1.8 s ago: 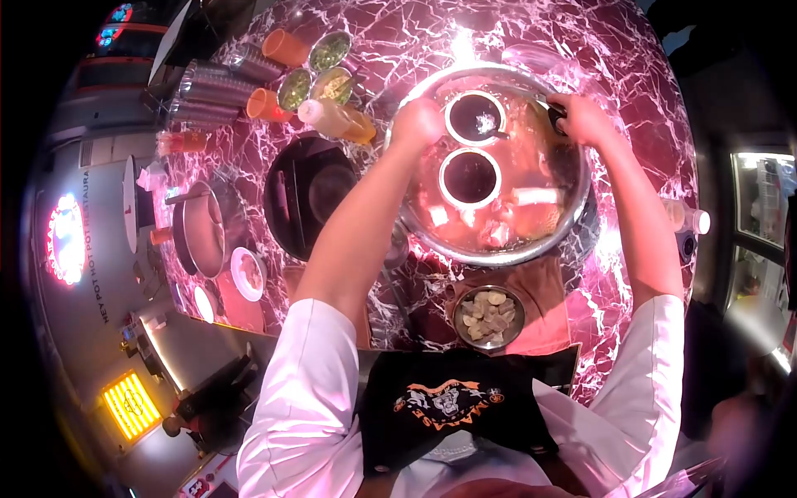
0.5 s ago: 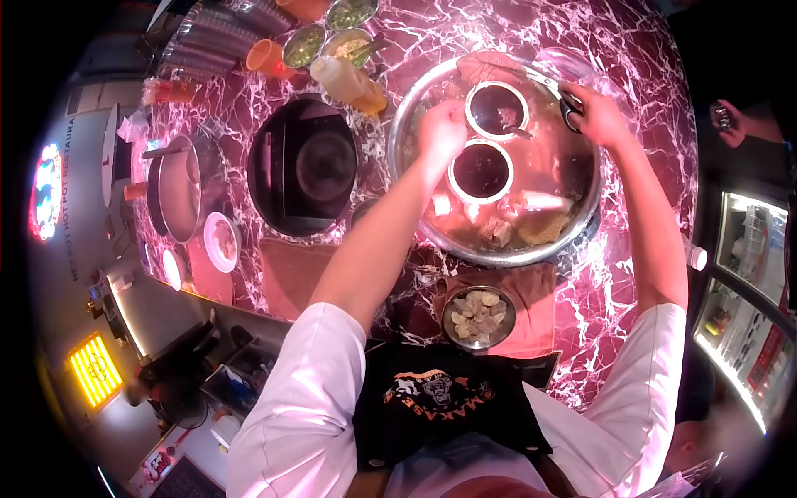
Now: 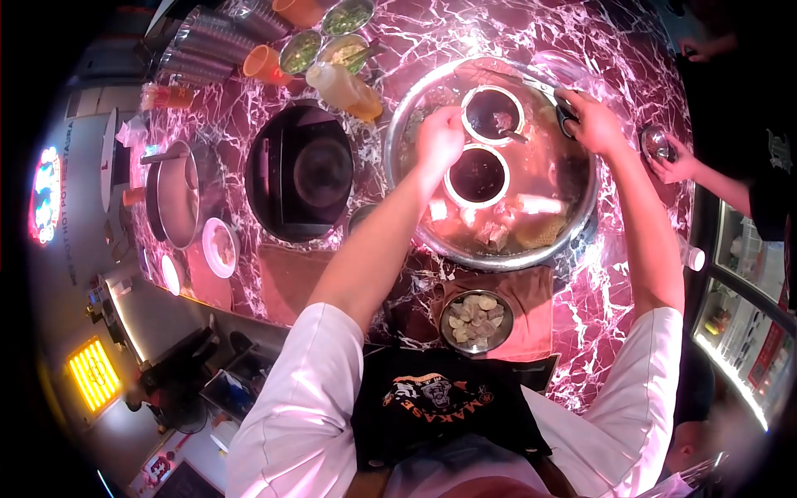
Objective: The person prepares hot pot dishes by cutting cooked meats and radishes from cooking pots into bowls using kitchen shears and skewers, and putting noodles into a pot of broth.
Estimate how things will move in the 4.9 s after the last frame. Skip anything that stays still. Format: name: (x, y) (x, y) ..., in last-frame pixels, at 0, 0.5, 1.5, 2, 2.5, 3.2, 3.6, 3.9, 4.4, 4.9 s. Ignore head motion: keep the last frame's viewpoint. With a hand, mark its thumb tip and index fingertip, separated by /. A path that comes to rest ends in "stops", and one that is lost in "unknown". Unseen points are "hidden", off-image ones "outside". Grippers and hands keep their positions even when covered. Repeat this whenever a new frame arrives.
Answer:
black-handled kitchen shears: (554, 98) (552, 101) (550, 207) (487, 380) (485, 386) (484, 388) (482, 385) (486, 379) (420, 396) (352, 407)
thin metal skewer: (479, 86) (465, 93) (461, 139) (440, 341) (445, 342) (440, 346) (440, 361) (387, 369) (247, 392) hidden
piece of cooked meat: (502, 122) (502, 122) (491, 133) (458, 327) (458, 330) (457, 327) hidden hidden hidden hidden
left hand: (459, 115)/(462, 109) (450, 107)/(455, 103) (430, 168)/(444, 164) (420, 345)/(433, 344) (422, 347)/(432, 347) (419, 350)/(431, 351) (423, 350)/(435, 352) (366, 368)/(378, 370) (260, 401)/(262, 400) (252, 443)/(251, 446)
right hand: (569, 123)/(558, 91) (569, 130)/(558, 96) (562, 250)/(568, 206) (493, 411)/(500, 387) (485, 411)/(496, 390) (480, 415)/(492, 395) (474, 408)/(492, 393) (491, 403)/(489, 383) (426, 390)/(432, 367) (472, 370)/(456, 346)

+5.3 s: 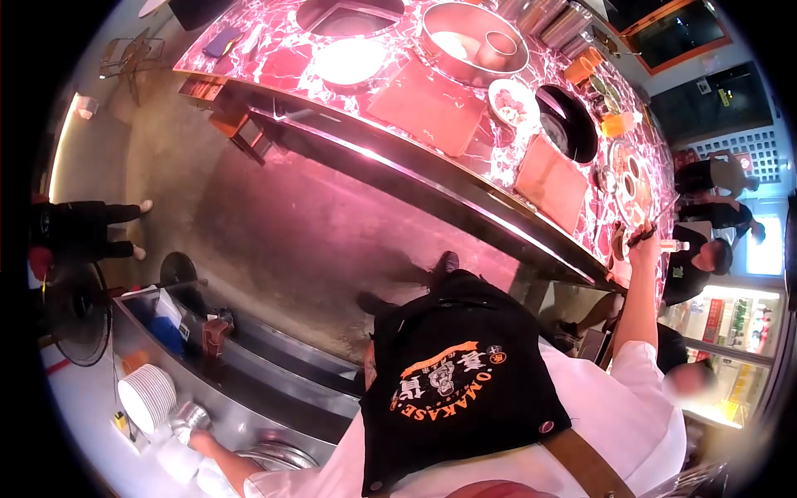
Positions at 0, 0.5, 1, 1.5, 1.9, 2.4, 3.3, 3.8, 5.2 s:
black-handled kitchen shears: (645, 229) (606, 194) (573, 116) (567, 129) (560, 121) (553, 99) (508, 101) (504, 123) (513, 104)
thin metal skewer: hidden hidden hidden hidden (494, 38) (491, 38) (451, 85) (446, 103) hidden
small stainless steel bowl: (189, 421) (208, 302) (469, 102) (465, 108) stops
white radish chunk: hidden hidden (494, 49) (494, 49) (499, 52) (506, 50) (470, 97) (463, 108) hidden
left hand: (193, 426)/(191, 427) (222, 330)/(227, 321) (457, 114)/(450, 106) (491, 24)/(488, 25) (484, 33)/(482, 35) (480, 34)/(480, 36) (437, 83)/(439, 85) (432, 103)/(432, 105) (461, 17)/(459, 21)
right hand: (648, 220)/(646, 223) (603, 194)/(605, 186) (576, 133)/(577, 118) (563, 143)/(568, 132) (554, 131)/(561, 122) (552, 116)/(557, 102) (533, 116)/(517, 103) (527, 140)/(516, 127) (535, 124)/(527, 110)

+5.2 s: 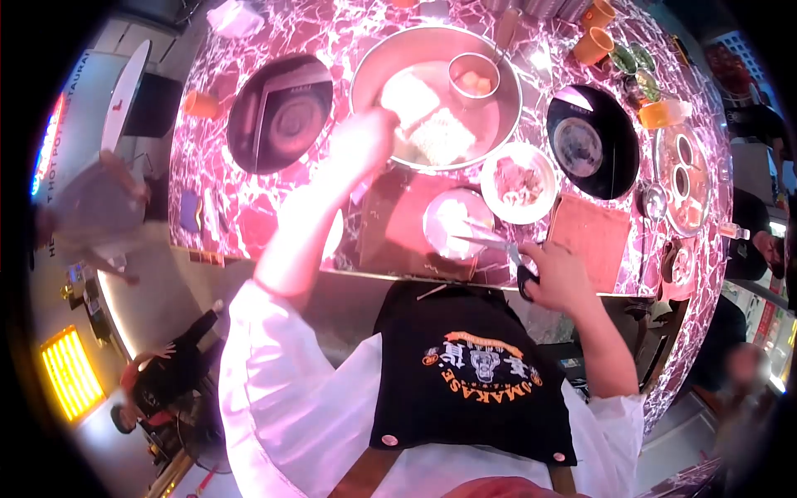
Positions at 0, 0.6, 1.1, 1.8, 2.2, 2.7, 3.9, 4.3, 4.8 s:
black-handled kitchen shears: (508, 247) (541, 141) (490, 65) (526, 145) (528, 268) (510, 253) (534, 192) (494, 59) (502, 63)
thin metal skewer: hidden hidden hidden (431, 145) (434, 243) (440, 251) (397, 152) (406, 162) (417, 175)
white radish chunk: hidden hidden hidden (466, 133) (456, 217) (459, 233) hidden hidden hidden
left hand: (389, 128)/(391, 124) (452, 68)/(451, 62) (465, 73)/(463, 70) (411, 163)/(411, 155) (424, 262)/(428, 254) (423, 264)/(425, 256) (373, 164)/(380, 156) (457, 66)/(457, 68) (444, 77)/(446, 77)
right hand: (538, 279)/(528, 250) (565, 182)/(560, 149) (497, 87)/(495, 85) (568, 182)/(543, 149) (554, 293)/(544, 265) (533, 279)/(525, 255) (565, 217)/(545, 194) (492, 80)/(496, 80) (508, 82)/(512, 85)

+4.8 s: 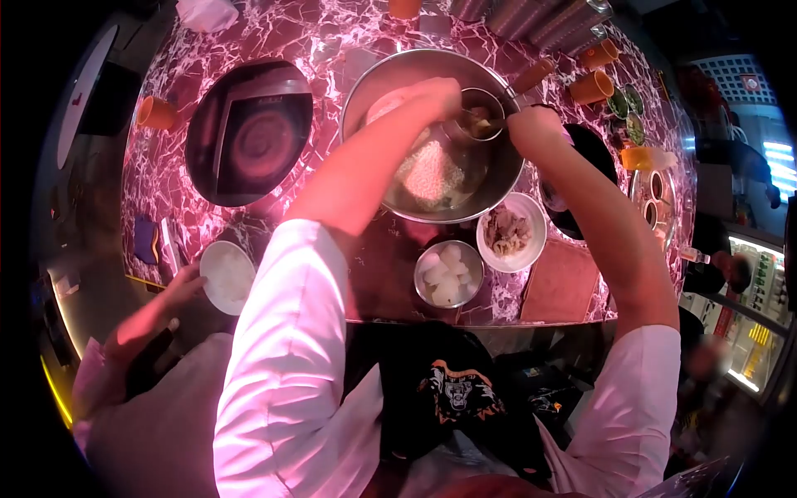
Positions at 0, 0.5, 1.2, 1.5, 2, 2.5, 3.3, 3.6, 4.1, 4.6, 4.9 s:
black-handled kitchen shears: (516, 110) (546, 266) (512, 311) (486, 292) (493, 295) (536, 134) (523, 126) (574, 245) (591, 306) (618, 300) (611, 296)
thin metal skewer: (428, 242) (438, 255) (426, 302) (417, 313) (419, 322) (431, 255) (420, 275) (426, 281) (501, 277) (558, 272) (542, 264)
small stainless steel bowl: (448, 274) (448, 274) (448, 274) (448, 274) (448, 274) (448, 274) (448, 274) (449, 274) (485, 305) (571, 275) (571, 275)
yellow cooked food chunk: (478, 121) (480, 252) (452, 298) (449, 293) (450, 299) (462, 286) hidden hidden hidden hidden hidden
yellow cooked food chunk: hidden hidden hidden hidden hidden hidden (476, 111) (523, 217) (557, 300) (596, 295) (588, 292)
left hand: (448, 114)/(448, 112) (412, 261)/(414, 253) (411, 318)/(411, 311) (405, 327)/(400, 318) (401, 341)/(400, 333) (405, 280)/(407, 271) (414, 291)/(414, 286) (423, 292)/(417, 291) (465, 331)/(465, 326) (553, 286)/(546, 288) (540, 284)/(535, 280)
right hand: (520, 132)/(521, 134) (575, 278)/(554, 263) (545, 323)/(527, 309) (512, 300)/(499, 293) (525, 311)/(508, 292) (559, 159)/(553, 146) (547, 152)/(534, 134) (601, 282)/(588, 252) (605, 325)/(598, 308) (629, 316)/(626, 300) (625, 306)/(619, 301)

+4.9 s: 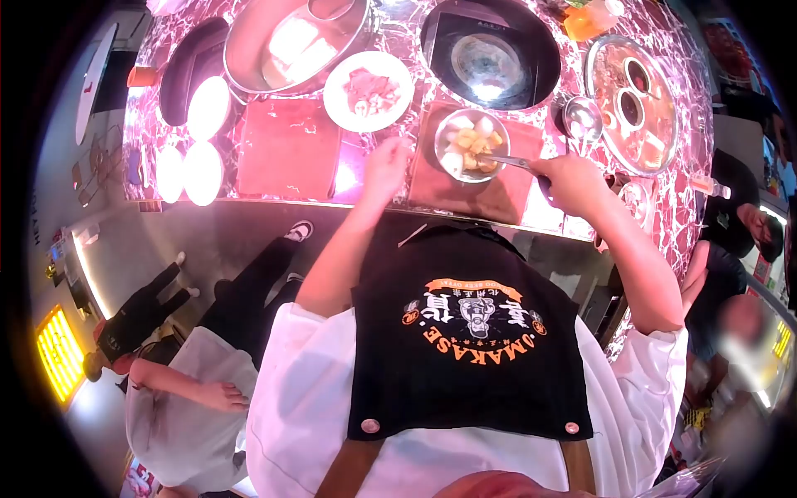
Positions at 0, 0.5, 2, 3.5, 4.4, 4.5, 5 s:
black-handled kitchen shears: (522, 163) outside (451, 51) (467, 24) outside outside outside
thin metal skewer: (410, 122) (280, 45) (379, 54) (300, 36) (308, 20) (309, 18) (314, 8)
left hand: (406, 145)/(409, 144) (264, 75)/(266, 67) (341, 77)/(349, 69) (278, 75)/(282, 66) (313, 3)/(315, 4) (308, 4)/(310, 5) (288, 18)/(297, 12)
right hand: (549, 181)/(540, 175) outside (499, 89)/(465, 50) (513, 49)/(486, 19) outside/(349, 3) outside (448, 4)/outside

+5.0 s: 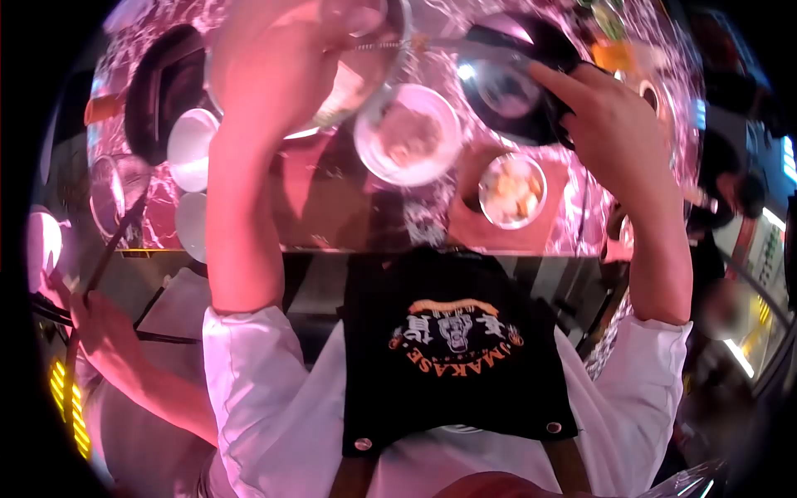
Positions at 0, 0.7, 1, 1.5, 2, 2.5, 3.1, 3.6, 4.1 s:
black-handled kitchen shears: (523, 63) (561, 228) (570, 246) (568, 246) (570, 202) (653, 241) (665, 134) (675, 143) (682, 124)
thin metal skewer: (376, 46) (482, 245) (468, 234) (461, 219) (487, 200) (488, 200) (591, 136) (636, 109) (643, 108)
left hand: (337, 57)/(346, 47) (464, 269)/(460, 258) (452, 267)/(448, 256) (449, 245)/(447, 235) (465, 225)/(464, 215) (487, 228)/(480, 215) (627, 124)/(617, 116) (627, 119)/(623, 112) (635, 111)/(633, 104)
right hand: (579, 110)/(540, 72) (579, 240)/(566, 227) (591, 257)/(579, 246) (593, 257)/(581, 246) (588, 220)/(578, 206) (657, 266)/(656, 243) (671, 141)/(667, 132) (681, 163)/(679, 145) (689, 139)/(685, 124)

